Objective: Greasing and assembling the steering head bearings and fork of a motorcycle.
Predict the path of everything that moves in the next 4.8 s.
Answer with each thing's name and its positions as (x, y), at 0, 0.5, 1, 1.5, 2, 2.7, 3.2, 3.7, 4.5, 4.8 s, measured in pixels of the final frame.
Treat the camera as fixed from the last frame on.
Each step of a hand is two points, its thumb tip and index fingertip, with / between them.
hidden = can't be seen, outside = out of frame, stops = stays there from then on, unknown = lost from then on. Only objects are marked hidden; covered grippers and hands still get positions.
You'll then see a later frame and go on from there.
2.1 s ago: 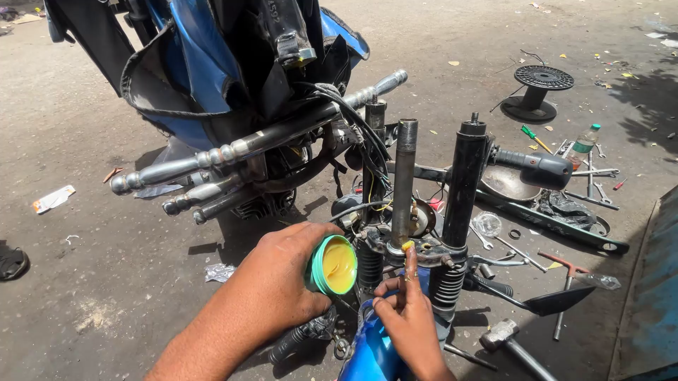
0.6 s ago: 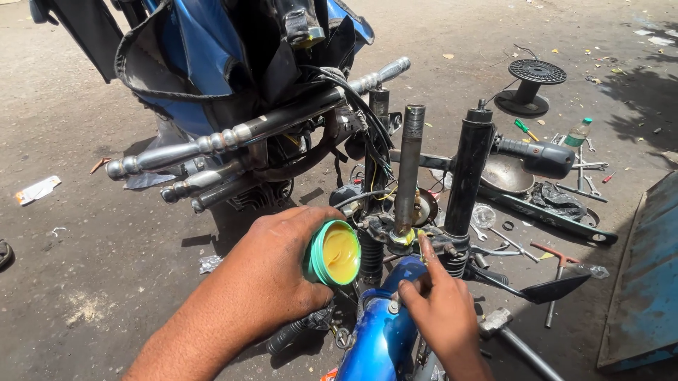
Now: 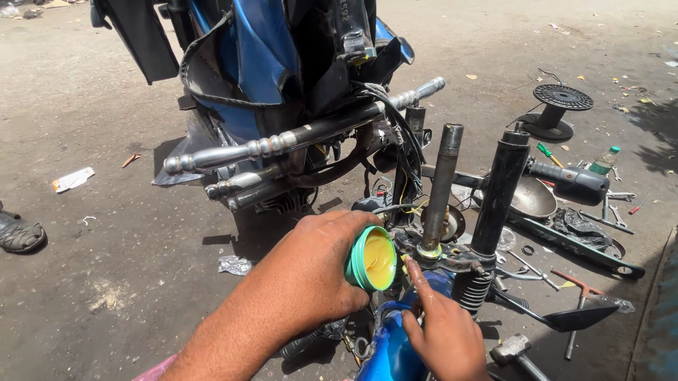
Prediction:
green tub of yellow grease: (372, 259) (377, 253) (376, 258) (375, 262) (366, 264) (370, 257) (396, 257) (408, 255) (373, 253) (380, 248)
left hand: (362, 293)/(378, 223) (365, 296)/(380, 222) (364, 300)/(379, 222) (364, 302)/(381, 233) (359, 303)/(382, 236) (364, 289)/(375, 231) (392, 294)/(404, 228) (410, 284)/(414, 220) (370, 286)/(379, 222) (379, 280)/(386, 219)
right hand: (404, 318)/(410, 252) (444, 278)/(410, 215) (444, 301)/(420, 255) (414, 286)/(426, 263) (440, 267)/(451, 247) (370, 317)/(376, 273) (402, 333)/(405, 252) (457, 321)/(421, 273) (422, 263)/(428, 235) (415, 265)/(423, 234)

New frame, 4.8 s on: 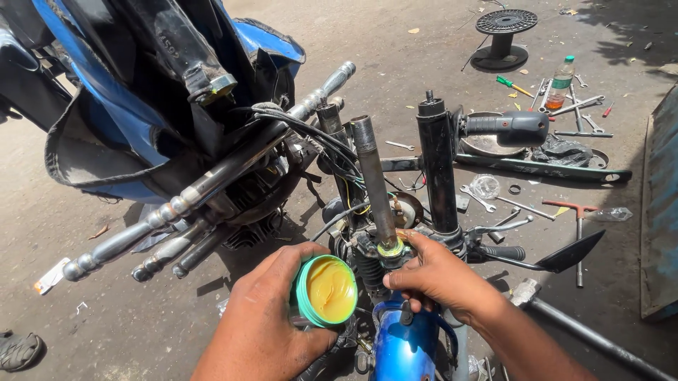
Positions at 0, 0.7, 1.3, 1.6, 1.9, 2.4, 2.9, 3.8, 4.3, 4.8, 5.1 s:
green tub of yellow grease: (324, 290) (307, 294) (310, 305) (304, 314) (311, 313) (314, 311) (312, 318) (318, 324) (325, 320) (318, 315) (317, 316)
left hand: (333, 329)/(324, 254) (309, 343)/(296, 248) (307, 363)/(297, 251) (306, 361)/(301, 269) (317, 359)/(308, 269) (314, 364)/(307, 266) (314, 374)/(307, 275) (326, 373)/(322, 281) (328, 368)/(328, 282) (323, 362)/(317, 271) (322, 361)/(315, 272)
right hand: (383, 279)/(388, 235) (373, 278)/(382, 264) (390, 292)/(400, 279) (391, 314)/(389, 273) (408, 301)/(394, 254) (381, 283)/(349, 238) (410, 356)/(382, 294) (382, 324)/(419, 263) (374, 290)/(426, 223) (378, 295)/(420, 222) (379, 322)/(416, 248)

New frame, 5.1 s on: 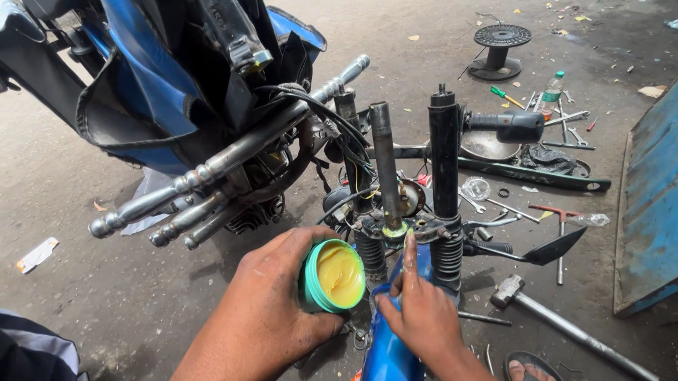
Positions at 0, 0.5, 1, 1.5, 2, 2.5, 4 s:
green tub of yellow grease: (334, 276) (334, 280) (336, 280) (338, 279) (336, 291) (348, 309) (332, 317)
left hand: (337, 316)/(332, 238) (339, 321)/(334, 242) (342, 319)/(338, 246) (345, 314)/(343, 243) (344, 334)/(344, 259) (356, 355)/(361, 266) (330, 372)/(342, 270)
right hand: (380, 300)/(419, 231) (390, 273)/(410, 239) (390, 286)/(409, 219) (362, 244)/(426, 191) (403, 247)/(414, 196) (412, 248)/(409, 207) (432, 233)/(418, 238)

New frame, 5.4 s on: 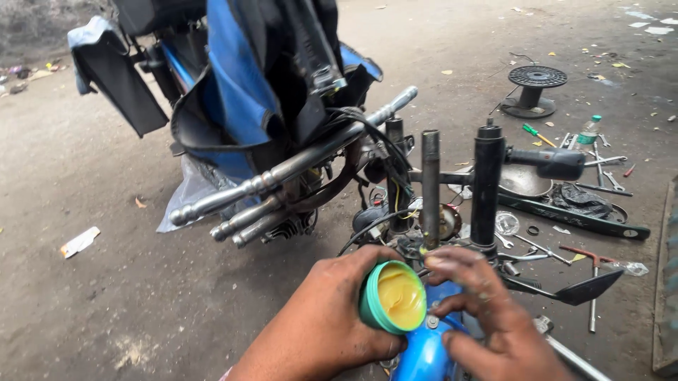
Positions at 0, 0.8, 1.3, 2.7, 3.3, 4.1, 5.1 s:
green tub of yellow grease: (394, 297) (366, 268) (349, 266) (367, 261) (383, 260) (355, 238) (350, 231)
left hand: (401, 343)/(403, 268) (366, 290)/(358, 225) (366, 295)/(345, 225) (379, 290)/(363, 222) (400, 292)/(385, 225) (368, 255)/(341, 208) (372, 257)/(334, 207)
right hand: (452, 338)/(431, 266) (450, 277)/(453, 213) (418, 225)/(470, 186) (470, 191)/(419, 178) (447, 294)/(392, 241) (448, 263)/(438, 177) (475, 263)/(430, 245)

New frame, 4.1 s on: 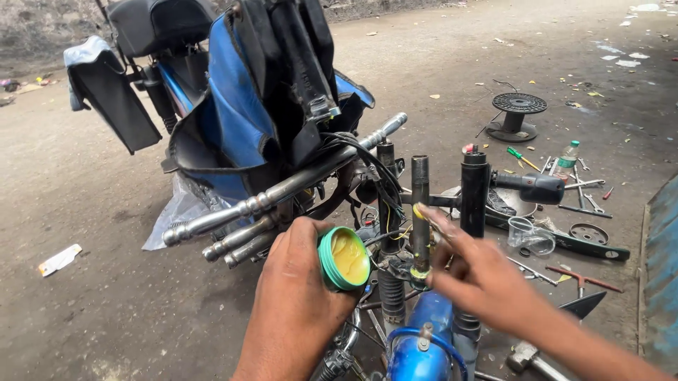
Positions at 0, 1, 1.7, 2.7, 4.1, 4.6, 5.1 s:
green tub of yellow grease: (343, 259) (338, 254) (336, 268) (337, 279) (339, 272) (343, 268) (352, 285)
left hand: (356, 276)/(330, 230) (359, 279)/(324, 230) (360, 289)/(327, 239) (366, 295)/(329, 245) (363, 300)/(328, 248) (361, 300)/(334, 244) (367, 307)/(340, 251)
right hand: (432, 283)/(423, 200) (459, 282)/(417, 264) (364, 316)/(412, 255) (378, 295)/(435, 257) (375, 280)/(439, 251) (370, 247)/(430, 230) (378, 280)/(439, 254)

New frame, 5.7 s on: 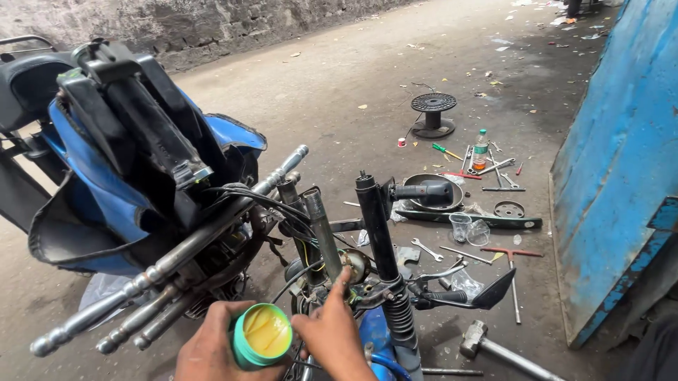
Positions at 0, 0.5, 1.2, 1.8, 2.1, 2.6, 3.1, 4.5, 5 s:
green tub of yellow grease: (262, 336) (252, 336) (255, 335) (248, 328) (249, 333) (239, 334) (237, 330) (240, 334) (221, 319)
left hand: (291, 349)/(251, 303) (278, 355)/(239, 304) (274, 358)/(241, 305) (268, 351)/(236, 302) (278, 344)/(239, 304) (264, 348)/(229, 301) (263, 352)/(226, 298) (265, 350)/(229, 303) (247, 346)/(202, 299)
right hand: (298, 319)/(358, 273) (298, 290)/(330, 219) (368, 254)/(318, 238) (382, 271)/(330, 262) (376, 296)/(331, 278) (388, 266)/(333, 271) (375, 246)/(332, 220) (358, 239)/(319, 200) outside/(316, 374)

